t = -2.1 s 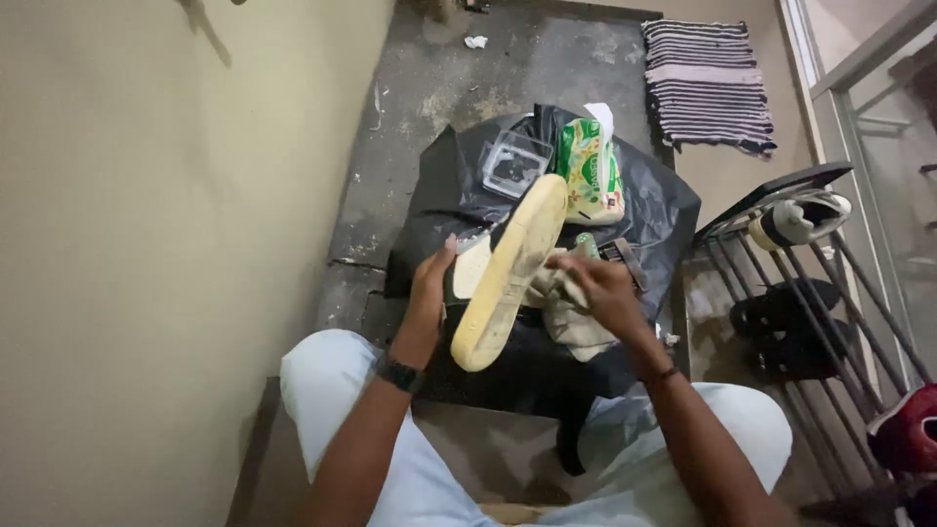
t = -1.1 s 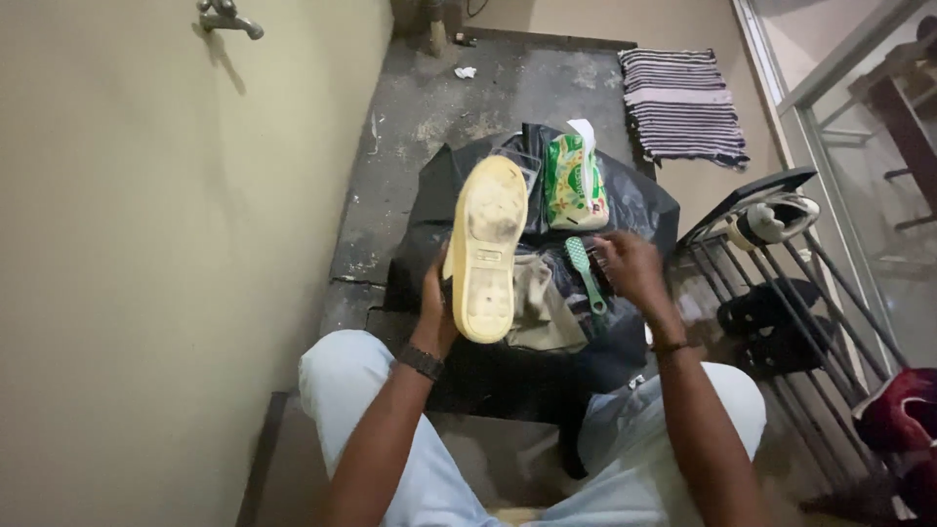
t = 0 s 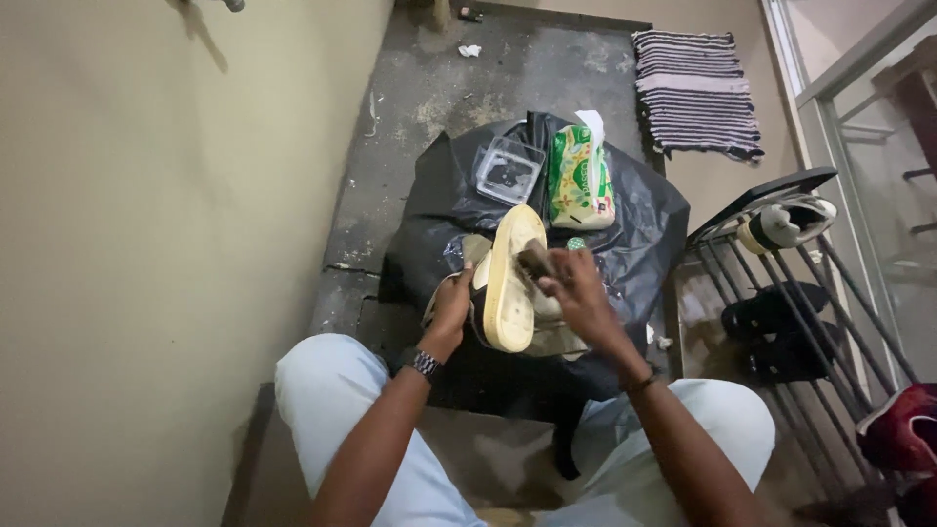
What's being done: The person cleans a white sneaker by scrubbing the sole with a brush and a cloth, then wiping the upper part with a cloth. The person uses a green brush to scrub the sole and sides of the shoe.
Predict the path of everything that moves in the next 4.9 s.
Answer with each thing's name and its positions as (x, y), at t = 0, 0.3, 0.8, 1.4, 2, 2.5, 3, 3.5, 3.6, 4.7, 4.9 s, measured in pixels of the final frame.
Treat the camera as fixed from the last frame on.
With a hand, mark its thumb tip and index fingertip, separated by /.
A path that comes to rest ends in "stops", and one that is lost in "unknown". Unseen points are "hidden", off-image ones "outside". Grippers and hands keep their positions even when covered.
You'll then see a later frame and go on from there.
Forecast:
brown wooden scrub brush: (539, 265) (530, 265) (533, 233) (510, 156) (504, 154) (523, 236) (533, 231) (512, 263) (506, 294) (518, 241) (502, 328)
left hand: (475, 261)/(479, 276) (452, 264)/(443, 274) (513, 348)/(481, 277) (509, 345)/(469, 275) (513, 346)/(469, 279) (513, 346)/(470, 279) stops
right hand: (537, 283)/(546, 257) (527, 277)/(539, 253) (527, 248)/(543, 227) (513, 174)/(523, 170) (509, 169)/(517, 175) (542, 246)/(532, 221) (541, 247)/(539, 217) (515, 278)/(511, 253) (518, 297)/(506, 279) (518, 249)/(521, 224) (521, 345)/(504, 322)

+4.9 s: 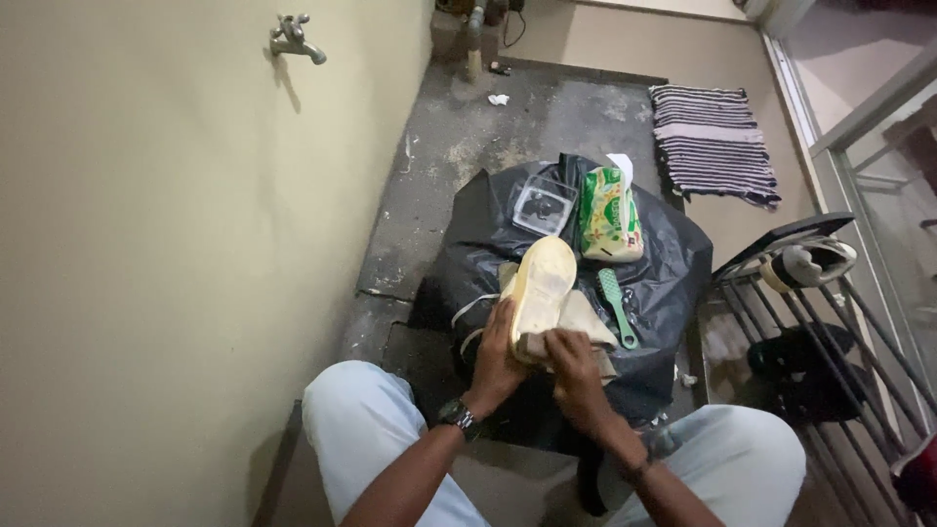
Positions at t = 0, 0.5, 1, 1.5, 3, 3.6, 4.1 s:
brown wooden scrub brush: (537, 346) (550, 263) (548, 267) (536, 347) (531, 345) (531, 347) (571, 240)
right hand: (555, 363)/(539, 340) (557, 281)/(554, 263) (553, 286)/(553, 263) (553, 365)/(542, 339) (549, 359)/(534, 336) (544, 366)/(534, 338) (569, 255)/(581, 237)

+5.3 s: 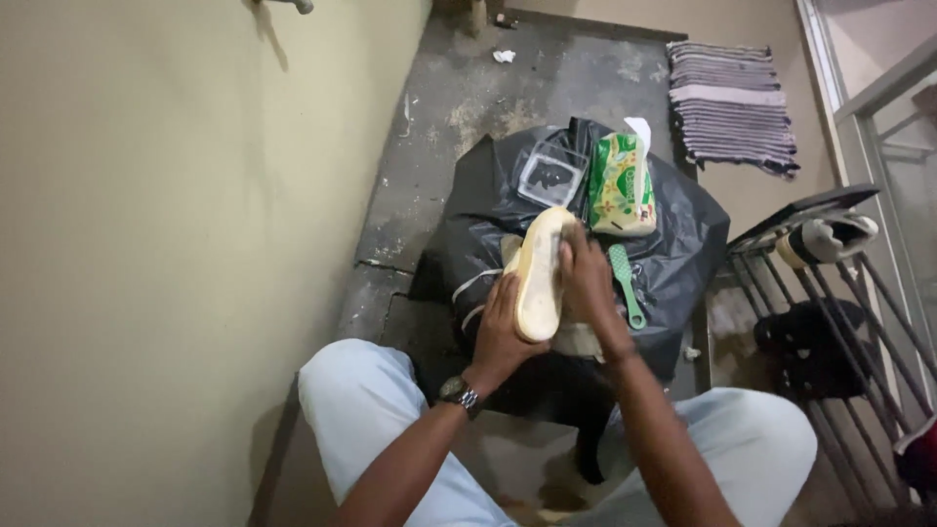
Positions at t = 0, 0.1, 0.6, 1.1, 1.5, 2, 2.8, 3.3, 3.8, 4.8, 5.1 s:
brown wooden scrub brush: (570, 242) (566, 221) (551, 263) (546, 300) (551, 230) (548, 238) (550, 231) (555, 259) (549, 316) (586, 224) (573, 284)
right hand: (562, 246)/(573, 224) (559, 221)/(569, 203) (544, 274)/(553, 244) (542, 316)/(548, 285) (545, 234)/(554, 213) (540, 245)/(550, 217) (542, 236)/(553, 212) (547, 271)/(556, 241) (545, 333)/(551, 296) (575, 224)/(583, 219) (567, 297)/(573, 266)

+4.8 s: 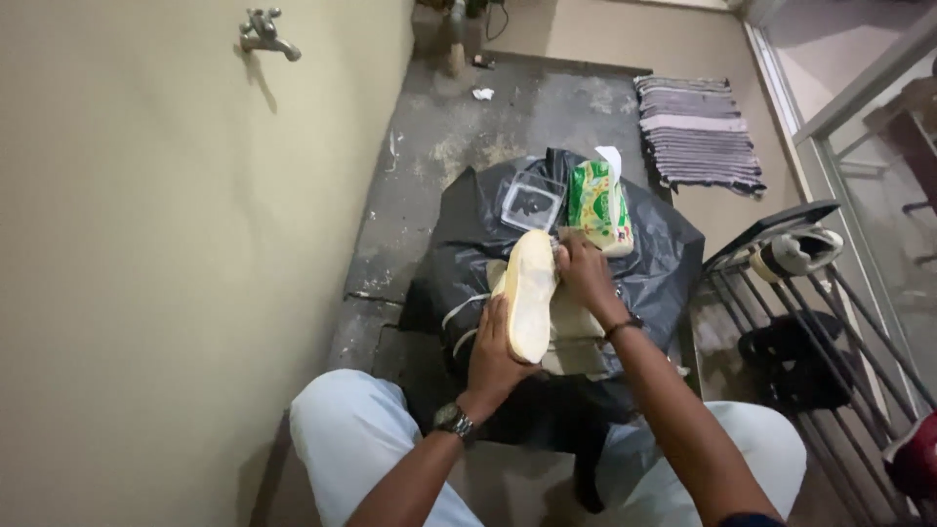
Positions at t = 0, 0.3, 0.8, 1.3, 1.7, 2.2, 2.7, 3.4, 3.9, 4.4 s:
brown wooden scrub brush: (565, 244) (555, 302) (561, 273) (533, 302) (526, 334) (535, 273) (530, 231) (533, 226) (534, 252) (530, 266)
left hand: (541, 362)/(506, 299) (535, 364)/(505, 297) (538, 364)/(505, 298) (537, 358)/(504, 298) (522, 352)/(500, 297) (538, 361)/(502, 296) stops
right hand: (554, 245)/(562, 240) (550, 315)/(555, 285) (553, 280)/(559, 270) (527, 319)/(528, 288) (525, 354)/(523, 316) (528, 287)/(535, 257) (525, 242)/(529, 218) (529, 242)/(529, 218) (533, 275)/(530, 240) (533, 292)/(525, 253)

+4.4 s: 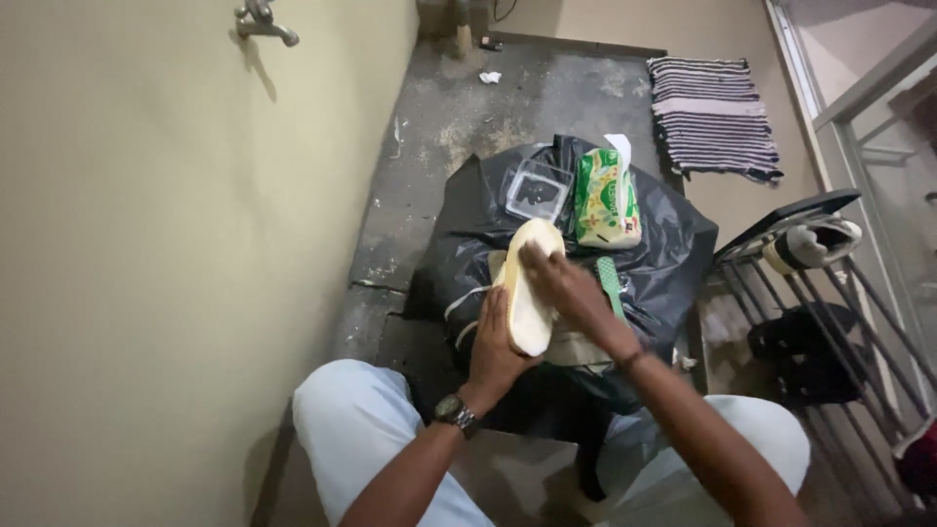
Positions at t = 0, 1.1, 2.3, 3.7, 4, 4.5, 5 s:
brown wooden scrub brush: (533, 259) (532, 312) (544, 243) (563, 230) (560, 258) (546, 249) (534, 318)
left hand: (542, 357)/(506, 290) (546, 355)/(505, 291) (545, 357)/(505, 292) (547, 356)/(506, 293) (546, 356)/(507, 293) (541, 353)/(506, 290) (527, 344)/(503, 294)
right hand: (536, 286)/(527, 246) (541, 341)/(526, 301) (545, 258)/(538, 228) (555, 221)/(554, 222) (555, 259)/(553, 248) (541, 250)/(543, 229) (529, 334)/(532, 301)

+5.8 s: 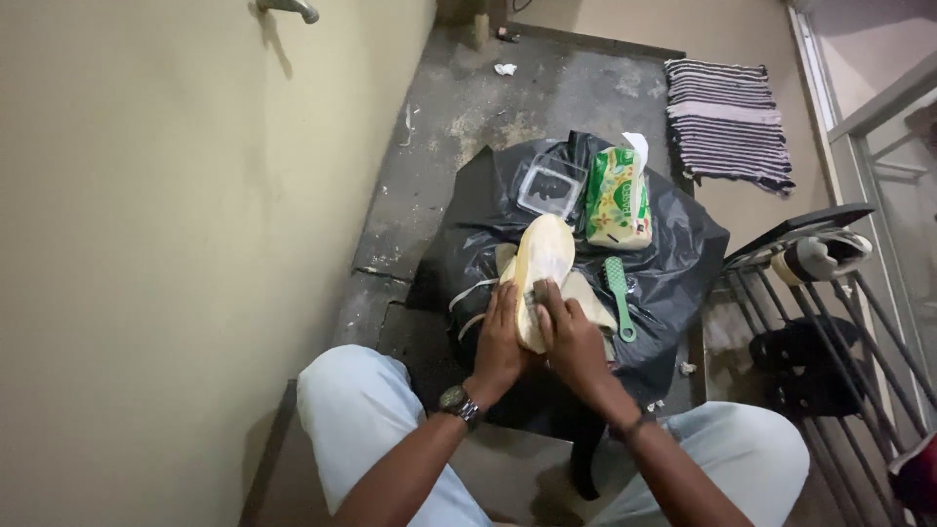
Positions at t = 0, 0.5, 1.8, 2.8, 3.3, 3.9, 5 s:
white sneaker with cream sole: (539, 281) (536, 282) (559, 287) (528, 263) (573, 303) (575, 301) (523, 259)
beige cloth: (589, 307) (589, 307) (589, 307) (685, 305) (743, 306) (700, 287) (606, 316)
brown wooden scrub brush: (545, 297) (542, 262) (650, 280) hidden hidden hidden (671, 287)
left hand: (543, 343)/(516, 286) (552, 350)/(513, 285) (547, 283)/(513, 277) (492, 256)/(476, 253) (550, 285)/(555, 265) (558, 292)/(556, 267) (492, 251)/(500, 234)
right hand: (539, 312)/(546, 281) (534, 273)/(541, 245) (656, 286)/(672, 287) (621, 277)/(623, 264) (646, 251)/(648, 229) (630, 268)/(646, 238) (543, 383)/(514, 366)

